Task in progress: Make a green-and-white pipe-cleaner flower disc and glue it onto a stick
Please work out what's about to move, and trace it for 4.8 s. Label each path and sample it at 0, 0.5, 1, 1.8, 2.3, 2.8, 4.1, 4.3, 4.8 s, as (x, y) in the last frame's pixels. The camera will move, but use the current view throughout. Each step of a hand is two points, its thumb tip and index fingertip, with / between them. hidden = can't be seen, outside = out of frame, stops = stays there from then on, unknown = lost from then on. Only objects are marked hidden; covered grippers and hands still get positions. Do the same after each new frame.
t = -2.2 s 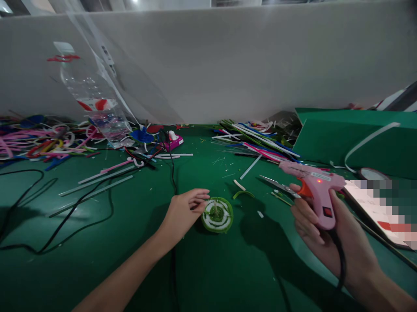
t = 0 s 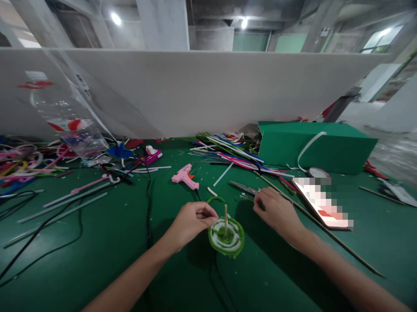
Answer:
green-and-white pipe-cleaner disc on a stick: (226, 236) (225, 244) (226, 253) (226, 256) (228, 249) (233, 244) (230, 245) (231, 245) (235, 246)
short thin green stick: hidden (240, 227) (233, 236) (238, 230) (252, 206) (253, 202) (256, 208) stops
left hand: (220, 221)/(220, 220) (219, 226)/(218, 226) (222, 234)/(222, 231) (222, 236)/(222, 234) (220, 229)/(221, 229) (218, 222)/(231, 219) (217, 233)/(225, 227) (217, 229)/(227, 221) (233, 243)/(239, 244)
right hand: (258, 201)/(257, 204) (250, 222)/(249, 227) (242, 230)/(238, 235) (244, 222)/(247, 230) (258, 204)/(251, 204) (258, 206)/(256, 206) (236, 241)/(231, 240) (238, 239)/(233, 241) (239, 242)/(236, 245)

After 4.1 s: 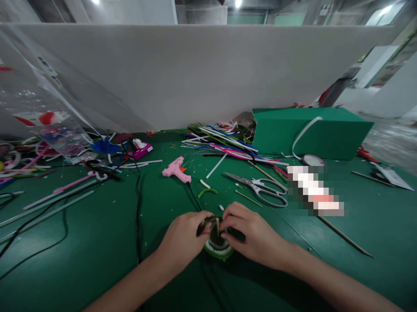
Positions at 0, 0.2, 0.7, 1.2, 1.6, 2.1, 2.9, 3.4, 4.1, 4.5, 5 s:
green-and-white pipe-cleaner disc on a stick: (218, 239) (219, 239) (222, 241) (220, 234) (218, 235) (215, 239) (216, 235) (214, 226) (192, 227) stops
left hand: (207, 226)/(216, 220) (207, 223)/(217, 214) (221, 236)/(228, 237) (221, 230)/(223, 231) (220, 229)/(223, 229) (221, 230)/(223, 230) (220, 231)/(225, 227) (206, 207)/(206, 196) (193, 202)/(212, 202) stops
right hand: (226, 234)/(221, 233) (228, 231)/(222, 234) (229, 235)/(226, 238) (237, 231)/(238, 239) (254, 191)/(245, 181) (222, 233)/(223, 239) (243, 207)/(236, 186) (228, 217)/(227, 219) (224, 239)/(215, 243) (224, 238)/(215, 244) (224, 242)/(214, 247)

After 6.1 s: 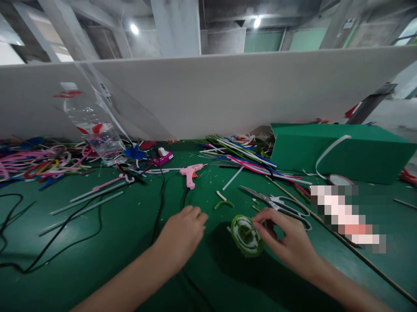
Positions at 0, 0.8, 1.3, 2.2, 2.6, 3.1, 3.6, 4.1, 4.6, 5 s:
green-and-white pipe-cleaner disc on a stick: (246, 235) (234, 240) (231, 228) (237, 245) (235, 236) (234, 235) (230, 229) (234, 228) stops
left hand: (204, 229)/(210, 226) (230, 230)/(229, 240) (225, 224)/(228, 219) (230, 235)/(235, 235) (228, 228)/(230, 224) (224, 227)/(227, 225) (226, 225)/(217, 226) (234, 234)/(221, 233) (226, 219)/(231, 218) (228, 222)/(235, 217)
right hand: (257, 224)/(255, 226) (249, 246)/(239, 247) (250, 230)/(243, 208) (241, 232)/(235, 227) (258, 206)/(255, 202) (242, 222)/(232, 227) (243, 235)/(235, 214) (247, 234)/(251, 246) (250, 233)/(254, 247) (251, 235)/(257, 252)

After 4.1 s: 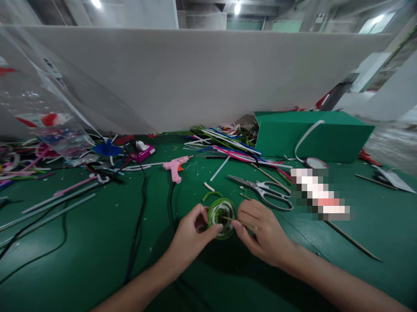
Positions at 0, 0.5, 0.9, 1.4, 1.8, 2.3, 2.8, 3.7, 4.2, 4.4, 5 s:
green-and-white pipe-cleaner disc on a stick: (222, 218) (221, 218) (222, 219) (223, 219) (223, 219) (221, 217) (218, 218) (213, 214) (214, 215) (216, 216) (220, 224)
left hand: (222, 225)/(209, 225) (213, 211)/(218, 209) (215, 213)/(222, 207) (216, 215)/(221, 208) (216, 216)/(222, 208) (212, 210)/(219, 205) (210, 206)/(218, 205) (203, 202)/(212, 201) (205, 203)/(213, 199) (209, 206)/(215, 199) (211, 208)/(220, 213)
right hand: (235, 222)/(240, 233) (238, 221)/(243, 235) (239, 223)/(246, 239) (237, 221)/(242, 238) (235, 221)/(243, 238) (232, 219)/(237, 233) (226, 224)/(234, 230) (242, 191)/(255, 218) (231, 214)/(230, 200) (227, 228)/(239, 224) (231, 224)/(241, 237)

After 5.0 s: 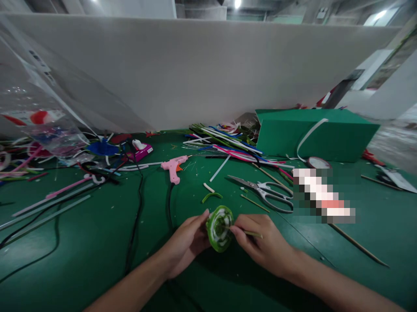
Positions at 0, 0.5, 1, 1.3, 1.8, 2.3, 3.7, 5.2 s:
green-and-white pipe-cleaner disc on a stick: (220, 229) (219, 225) (217, 224) (218, 224) (218, 225) (218, 225) (220, 225) (212, 212)
left hand: (211, 212)/(221, 217) (217, 221)/(222, 219) (209, 209)/(221, 213) (209, 209)/(222, 215) (209, 209)/(223, 215) (209, 210)/(221, 215) (213, 213)/(224, 217) (201, 201)/(212, 200)
right hand: (233, 229)/(243, 243) (230, 227)/(243, 244) (229, 227)/(241, 244) (227, 226)/(238, 243) (227, 226)/(240, 241) (228, 229)/(240, 244) (229, 227)/(240, 244) (256, 193)/(253, 191)

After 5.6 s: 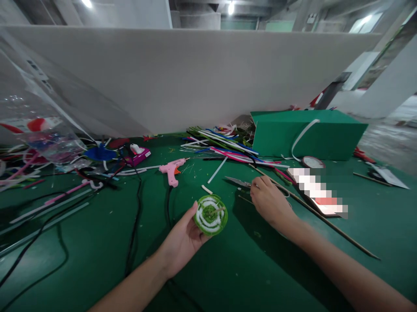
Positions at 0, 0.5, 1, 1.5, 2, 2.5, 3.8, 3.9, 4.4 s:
right hand: (253, 192)/(252, 194) (253, 194)/(253, 197) (255, 188)/(252, 187) (247, 213)/(233, 212) (239, 221)/(227, 217) (240, 220)/(228, 217) (238, 220)/(226, 216) (238, 221)/(225, 217) (235, 226)/(224, 218)

